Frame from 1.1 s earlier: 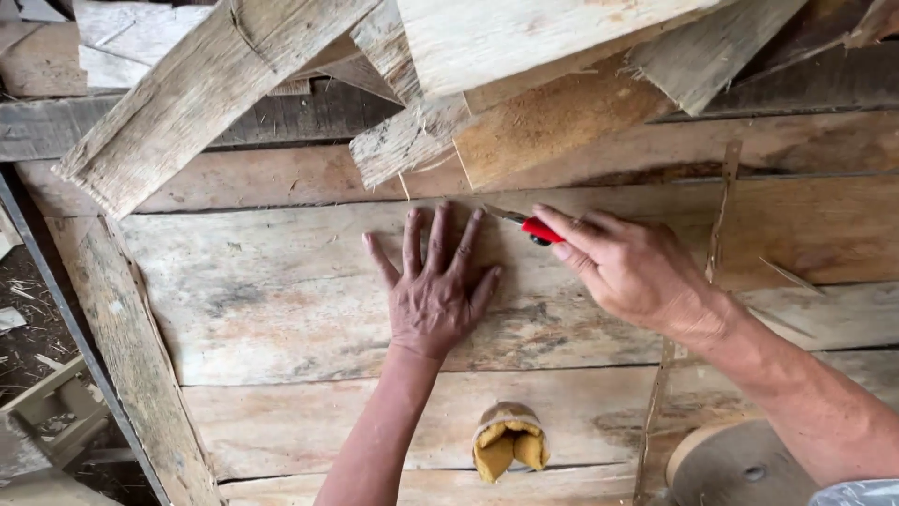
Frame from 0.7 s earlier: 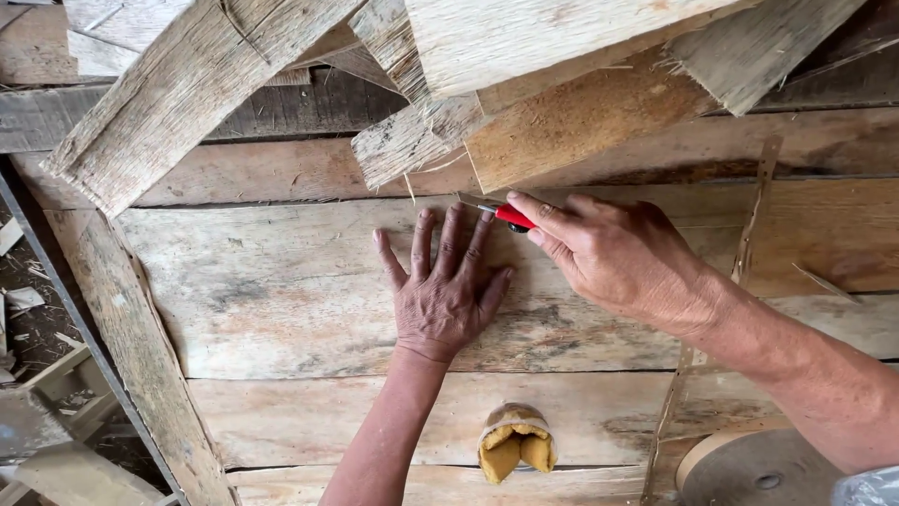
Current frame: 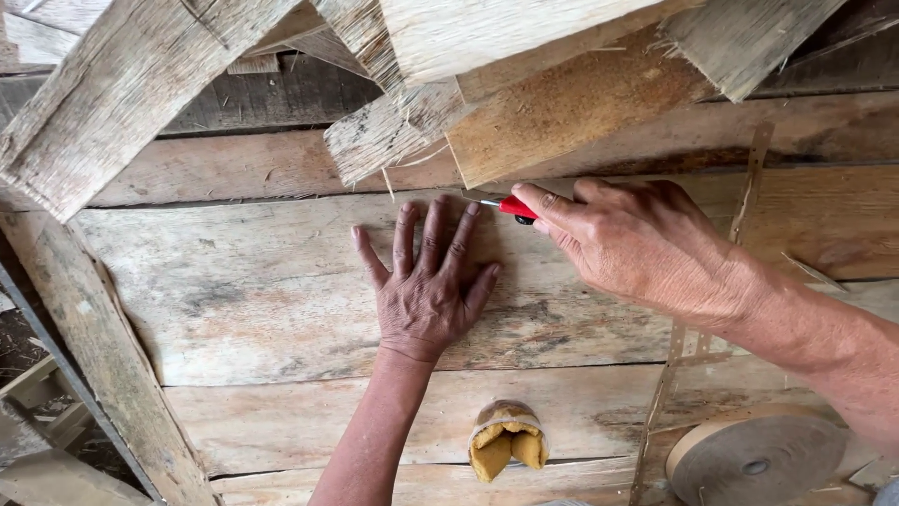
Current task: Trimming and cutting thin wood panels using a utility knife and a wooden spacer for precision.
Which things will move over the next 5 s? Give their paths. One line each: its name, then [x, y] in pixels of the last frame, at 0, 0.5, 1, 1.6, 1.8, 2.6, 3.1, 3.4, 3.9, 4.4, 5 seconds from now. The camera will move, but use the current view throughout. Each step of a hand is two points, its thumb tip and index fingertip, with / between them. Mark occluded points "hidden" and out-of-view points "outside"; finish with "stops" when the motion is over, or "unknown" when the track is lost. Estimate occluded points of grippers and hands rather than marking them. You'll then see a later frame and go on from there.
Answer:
red utility knife: [515, 208] [540, 206] [563, 205] [601, 204] [616, 203] [513, 188] [572, 261] [572, 177] stops
left hand: [498, 265]/[472, 207] [496, 267]/[473, 210] [496, 267]/[473, 210] [493, 266]/[470, 210] [492, 266]/[469, 210] [496, 261]/[433, 187] [492, 257]/[434, 184] [492, 256]/[432, 185] [458, 234]/[408, 175] [355, 213]/[301, 168] [373, 214]/[297, 164]
right hand: [549, 227]/[521, 188] [574, 227]/[539, 178] [609, 235]/[566, 184] [639, 232]/[602, 179] [660, 236]/[623, 178] [547, 179]/[535, 173] [580, 274]/[586, 261] [596, 170]/[592, 160] [597, 177]/[594, 153] [581, 180]/[594, 147] [589, 178]/[587, 156]

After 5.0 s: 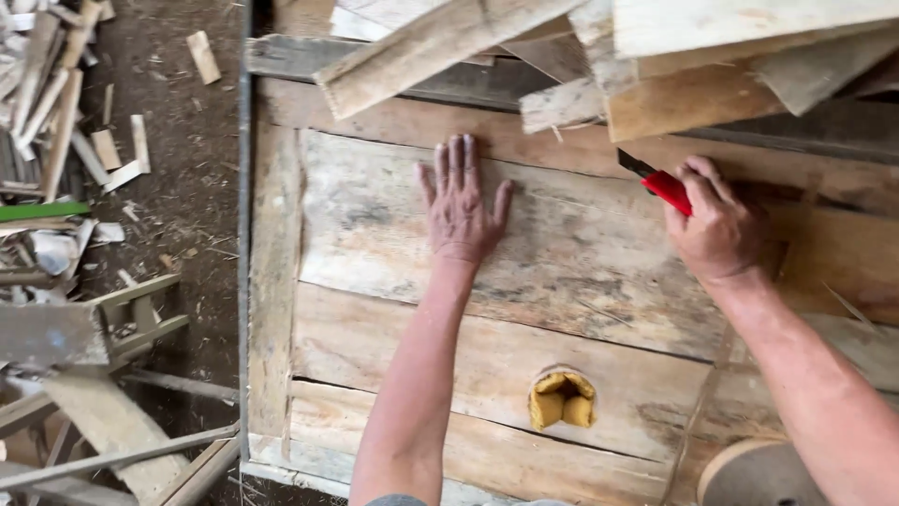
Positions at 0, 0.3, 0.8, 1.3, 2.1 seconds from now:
red utility knife: [663, 186] [661, 192] [654, 191] [615, 168] [591, 143]
right hand: [677, 189]/[680, 171] [668, 194]/[684, 174] [677, 187]/[679, 169] [618, 187]/[624, 152] [600, 163]/[592, 135]

